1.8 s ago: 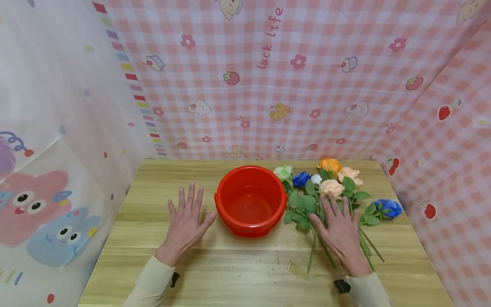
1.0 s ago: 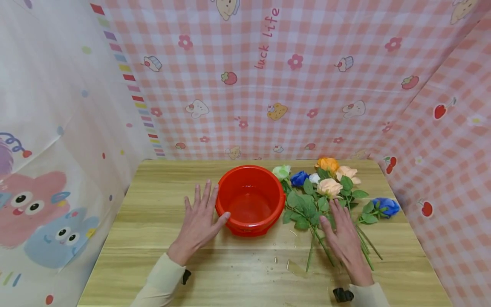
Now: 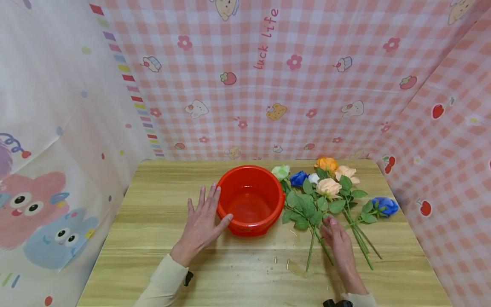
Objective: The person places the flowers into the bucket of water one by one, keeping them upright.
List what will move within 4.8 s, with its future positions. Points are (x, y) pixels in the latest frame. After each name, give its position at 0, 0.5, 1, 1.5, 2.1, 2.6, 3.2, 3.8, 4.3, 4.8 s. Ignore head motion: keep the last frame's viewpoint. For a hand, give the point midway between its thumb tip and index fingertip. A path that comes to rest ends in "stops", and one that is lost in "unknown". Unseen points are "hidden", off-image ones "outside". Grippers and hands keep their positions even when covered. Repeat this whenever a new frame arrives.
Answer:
peach rose with leafy stem: (320, 213) (320, 213) (319, 213) (318, 213) (318, 212) (318, 210) (323, 201) (321, 188) (318, 174) (309, 159)
right hand: (326, 214) (325, 218) (323, 219) (315, 218) (311, 216) (311, 216) (315, 209) (313, 200) (309, 188) (300, 175)

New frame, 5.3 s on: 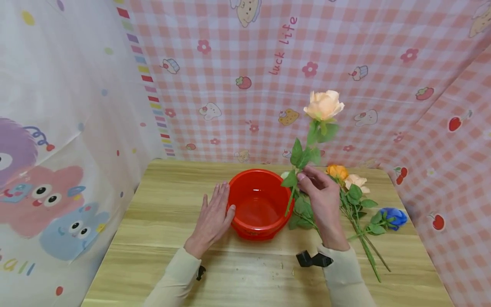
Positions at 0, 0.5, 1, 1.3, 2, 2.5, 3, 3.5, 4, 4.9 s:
peach rose with leafy stem: (306, 153) (293, 150) (273, 153) (266, 156) (256, 163) (254, 167) (250, 171) (251, 174) (249, 176) (248, 182)
right hand: (296, 170) (284, 167) (269, 170) (262, 171) (255, 177) (253, 180) (251, 184) (251, 189) (251, 191) (249, 195)

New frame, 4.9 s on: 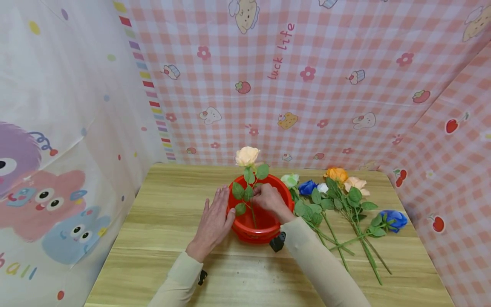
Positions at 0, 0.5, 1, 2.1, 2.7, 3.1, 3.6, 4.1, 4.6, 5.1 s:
right hand: (249, 198) (250, 194) (254, 189) (295, 187) (314, 196) (319, 205) (320, 214) (318, 218) (316, 225) (316, 230)

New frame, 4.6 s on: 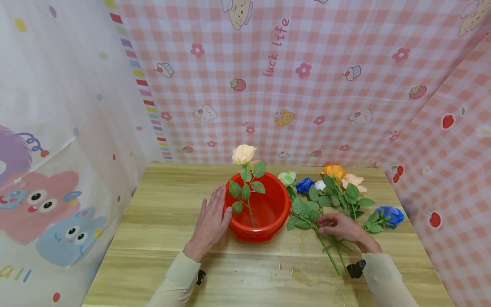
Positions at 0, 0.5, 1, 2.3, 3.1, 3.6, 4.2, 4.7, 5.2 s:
peach rose with leafy stem: hidden hidden hidden (314, 207) (315, 192) (316, 181) (314, 172) (309, 164) (300, 157)
right hand: (313, 223) (313, 227) (315, 229) (318, 219) (318, 205) (316, 197) (311, 190) (302, 184) (293, 180)

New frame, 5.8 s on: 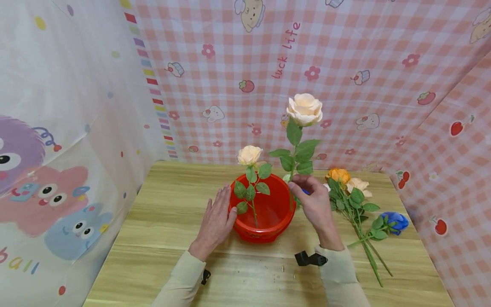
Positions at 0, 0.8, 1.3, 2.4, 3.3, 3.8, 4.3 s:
peach rose with leafy stem: (295, 156) (277, 164) (266, 168) (254, 173) (250, 178) stops
right hand: (287, 180) (271, 185) (264, 189) (255, 193) (253, 196) (253, 202) (253, 201)

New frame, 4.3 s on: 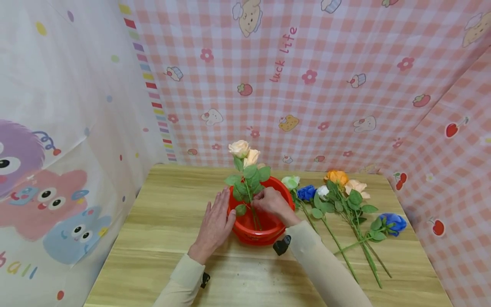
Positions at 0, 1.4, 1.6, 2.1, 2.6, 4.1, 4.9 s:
right hand: (252, 203) (266, 193) (272, 198) (286, 206) (303, 211) (350, 228) (358, 237)

